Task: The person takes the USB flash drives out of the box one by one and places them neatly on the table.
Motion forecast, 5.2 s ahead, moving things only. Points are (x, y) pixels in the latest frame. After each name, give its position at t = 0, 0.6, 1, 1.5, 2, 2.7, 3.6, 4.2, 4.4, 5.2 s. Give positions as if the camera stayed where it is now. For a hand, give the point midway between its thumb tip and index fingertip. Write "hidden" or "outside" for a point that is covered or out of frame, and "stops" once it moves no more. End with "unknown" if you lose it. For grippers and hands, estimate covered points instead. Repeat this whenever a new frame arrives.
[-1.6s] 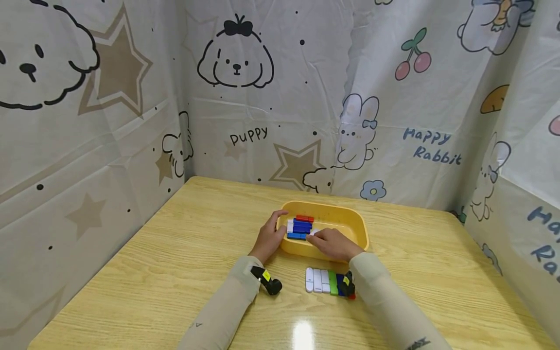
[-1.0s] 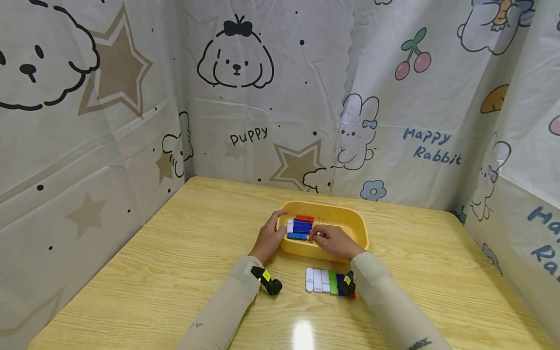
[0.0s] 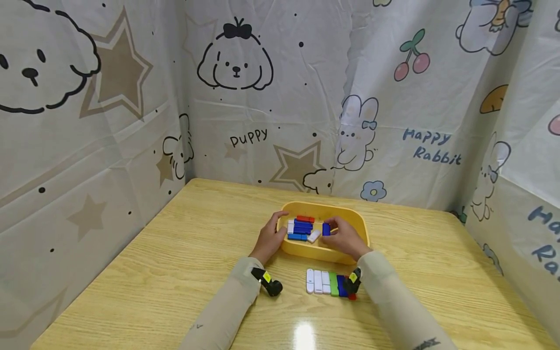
dark blue USB flash drive: (326, 229) (323, 227) (333, 242) (355, 277) (362, 284) (360, 285) (360, 286) (360, 286) (359, 292) (359, 292)
right hand: (315, 229) (312, 228) (321, 242) (342, 274) (348, 282) (346, 283) (347, 281) (348, 280) (350, 271) (316, 236)

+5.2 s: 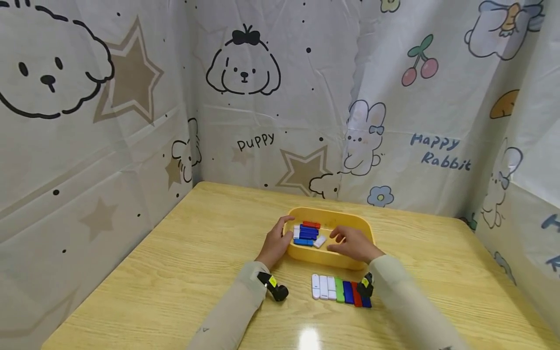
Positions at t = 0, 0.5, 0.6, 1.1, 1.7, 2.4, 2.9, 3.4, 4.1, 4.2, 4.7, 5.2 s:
white USB flash drive: (319, 241) (320, 240) (320, 240) (320, 240) (320, 240) (320, 240) (322, 234) (324, 253) (320, 295) (319, 298) (318, 308) (317, 313)
right hand: (322, 241) (312, 239) (313, 239) (313, 239) (313, 239) (313, 239) (315, 234) (315, 252) (311, 292) (310, 295) (308, 305) (308, 310)

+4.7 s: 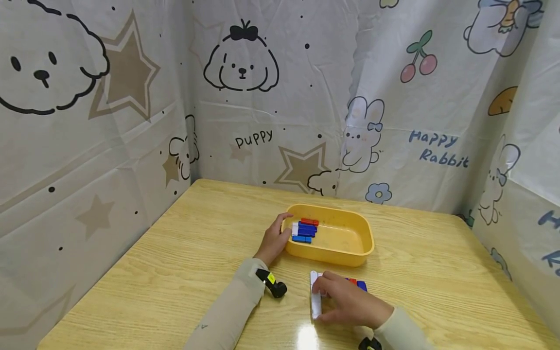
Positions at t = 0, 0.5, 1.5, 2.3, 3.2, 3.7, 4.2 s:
right hand: (306, 302) (307, 307) (303, 303) (304, 244) (286, 246) stops

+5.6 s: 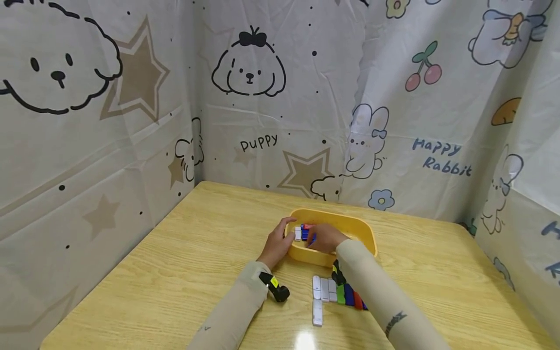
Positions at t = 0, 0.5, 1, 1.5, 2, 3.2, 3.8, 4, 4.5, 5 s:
light blue USB flash drive: (312, 239) (322, 237) (330, 265) (332, 304) (331, 315) (328, 315) stops
right hand: (301, 244) (310, 240) (318, 264) (321, 300) (320, 313) (317, 311) (318, 310) (319, 310) (319, 292) (316, 245)

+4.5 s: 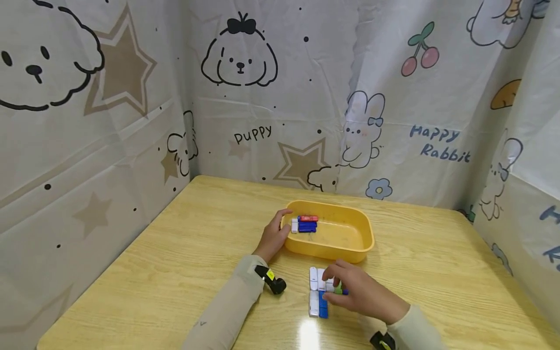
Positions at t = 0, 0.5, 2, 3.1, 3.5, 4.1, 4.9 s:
white USB flash drive: (295, 226) (295, 226) (295, 229) (296, 228) (312, 230) (328, 269) (334, 303)
right hand: (315, 284) (312, 238) (286, 230) (288, 227) (303, 230) (318, 268) (325, 299)

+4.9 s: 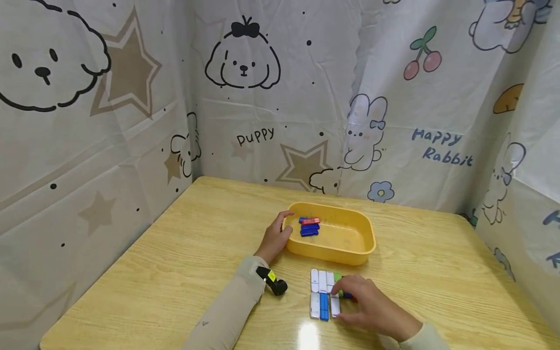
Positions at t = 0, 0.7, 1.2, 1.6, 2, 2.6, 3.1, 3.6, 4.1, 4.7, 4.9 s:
right hand: (326, 300) (326, 309) (325, 309) (326, 308) (325, 307) (324, 304) (317, 254) (307, 230) (300, 230) stops

